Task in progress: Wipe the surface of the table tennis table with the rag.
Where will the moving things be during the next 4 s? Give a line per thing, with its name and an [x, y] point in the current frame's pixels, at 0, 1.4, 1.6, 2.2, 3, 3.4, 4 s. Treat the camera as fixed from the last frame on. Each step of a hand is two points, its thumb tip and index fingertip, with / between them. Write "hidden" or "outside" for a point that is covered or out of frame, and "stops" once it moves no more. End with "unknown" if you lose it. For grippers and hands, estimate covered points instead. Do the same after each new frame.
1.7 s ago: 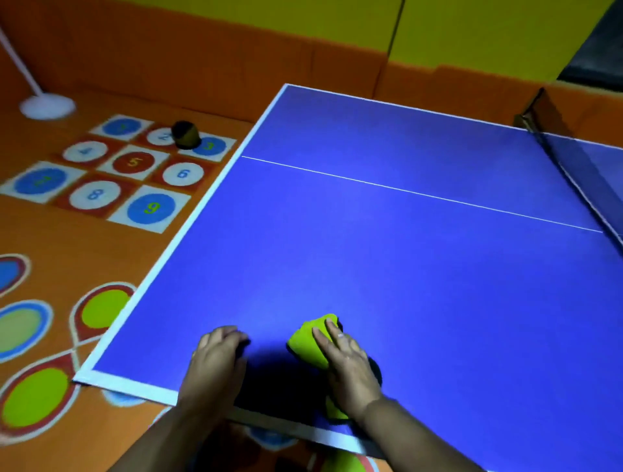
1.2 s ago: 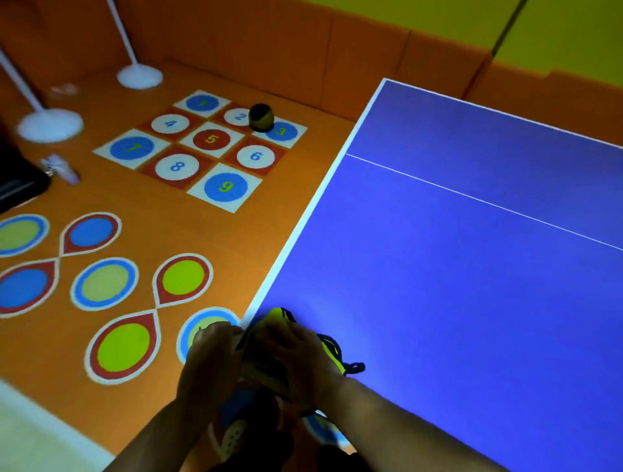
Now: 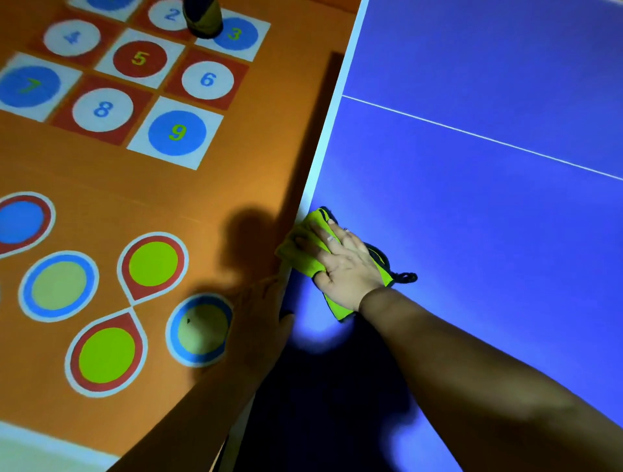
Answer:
yellow-green rag with black trim: [333, 262] [433, 213] [416, 257] [356, 434] outside outside outside
left hand: [289, 317]/[282, 286] [360, 239]/[367, 205] [348, 279]/[354, 243] [275, 471]/[281, 418] outside outside outside
right hand: [320, 272]/[299, 238] [414, 211]/[419, 181] [394, 257]/[394, 225] [330, 460]/[325, 418] outside outside outside

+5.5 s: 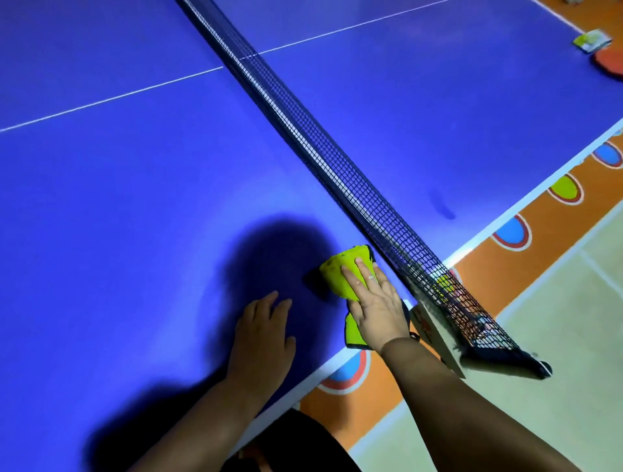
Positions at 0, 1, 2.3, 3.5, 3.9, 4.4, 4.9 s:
yellow-green rag with black trim: [362, 294] outside outside [502, 192] [459, 212] [423, 216] [406, 208]
left hand: [287, 355]/[284, 311] outside/[334, 453] outside [504, 216]/[493, 209] [455, 247]/[431, 245] [422, 291]/[418, 281] [394, 261]/[380, 247]
right hand: [350, 305]/[343, 270] outside outside [491, 177]/[465, 159] [480, 229]/[439, 228] [424, 238]/[396, 230] [403, 236]/[375, 230]

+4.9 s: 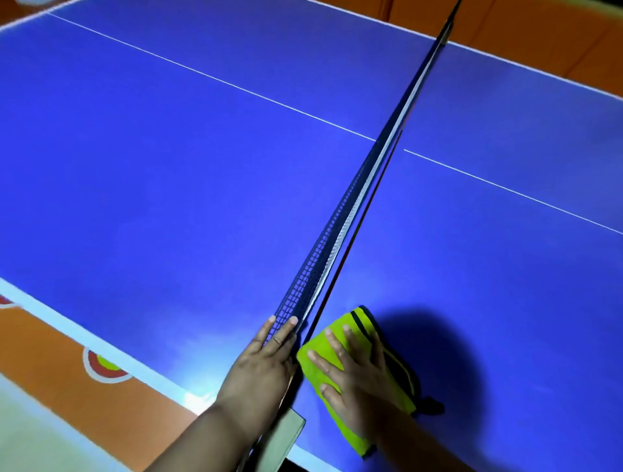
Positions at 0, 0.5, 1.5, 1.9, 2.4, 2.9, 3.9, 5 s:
yellow-green rag with black trim: [357, 378] [387, 256] [428, 167] [425, 215] [386, 335] outside [455, 273] [506, 233]
left hand: [274, 391]/[282, 365] [335, 287]/[338, 277] [359, 260]/[372, 216] [359, 268]/[374, 218] [316, 347]/[334, 298] [282, 459]/[296, 393] [442, 316]/[437, 266] [432, 295]/[434, 260]
right hand: [322, 392]/[310, 355] [360, 262]/[352, 240] [413, 162]/[413, 146] [408, 211]/[407, 190] [365, 339]/[360, 308] outside/[323, 440] [436, 271]/[429, 243] [491, 228]/[487, 206]

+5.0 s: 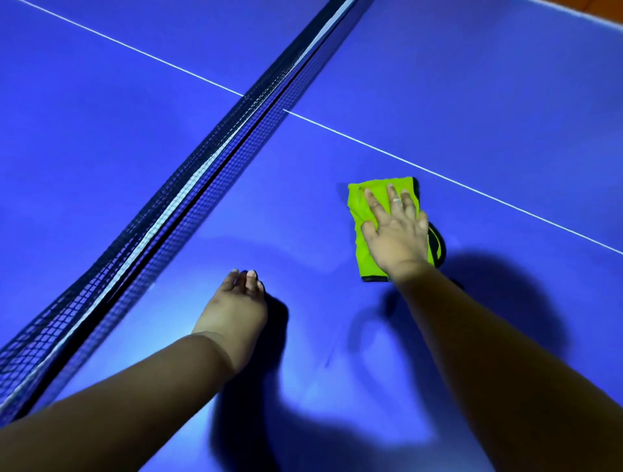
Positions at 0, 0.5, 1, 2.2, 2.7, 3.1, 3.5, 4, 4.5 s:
yellow-green rag with black trim: [390, 229] [329, 389] outside [380, 444] [430, 255] [471, 227] [512, 299] outside outside
left hand: [247, 321]/[264, 269] [240, 364]/[239, 299] outside outside [377, 427]/[377, 339] [377, 420]/[378, 338] [376, 439]/[377, 343] outside outside
right hand: [369, 222]/[370, 189] [297, 392]/[302, 342] outside [348, 451]/[350, 374] [406, 257]/[400, 220] [452, 226]/[446, 194] [488, 292]/[487, 254] outside/[417, 466] outside

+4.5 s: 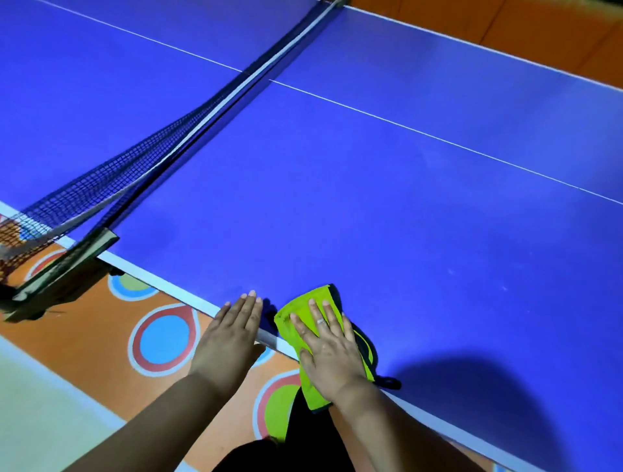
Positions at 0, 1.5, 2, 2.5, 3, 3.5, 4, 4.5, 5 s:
yellow-green rag with black trim: [323, 346] [409, 152] [442, 157] [442, 216] [421, 313] [435, 401] [464, 292] [461, 186] [483, 162]
left hand: [250, 378]/[249, 320] [389, 213]/[385, 185] [391, 227]/[386, 187] [397, 229]/[387, 188] [347, 277]/[346, 253] [353, 321]/[350, 293] [422, 287]/[417, 258] [469, 228]/[463, 191] [464, 224]/[464, 195]
right hand: [303, 357]/[293, 322] [397, 151]/[392, 133] [432, 154]/[427, 138] [429, 214]/[422, 192] [408, 316]/[393, 282] [422, 422]/[398, 375] [448, 300]/[435, 269] [447, 187]/[443, 167] [473, 158]/[469, 143]

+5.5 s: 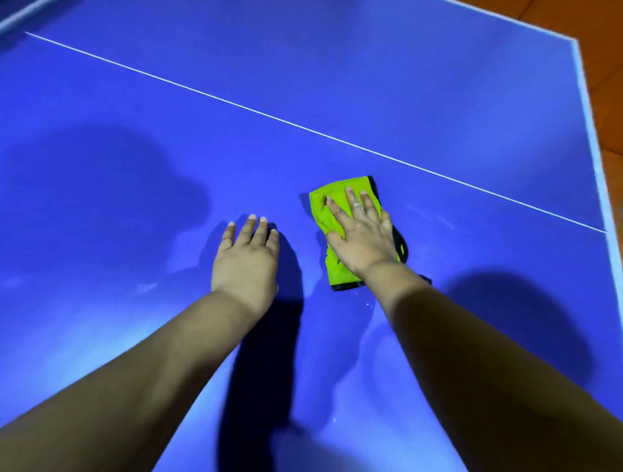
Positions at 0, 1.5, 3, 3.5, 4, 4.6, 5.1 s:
yellow-green rag with black trim: [352, 232] outside [441, 250] [420, 461] outside outside [477, 300]
left hand: [274, 273]/[274, 219] outside [342, 346]/[326, 272] [346, 352]/[334, 293] outside [371, 467]/[357, 398] [420, 347]/[396, 273]
right hand: [331, 231]/[328, 195] outside [421, 252]/[418, 215] [391, 471]/[391, 401] outside outside/[438, 471] [449, 286]/[466, 250]

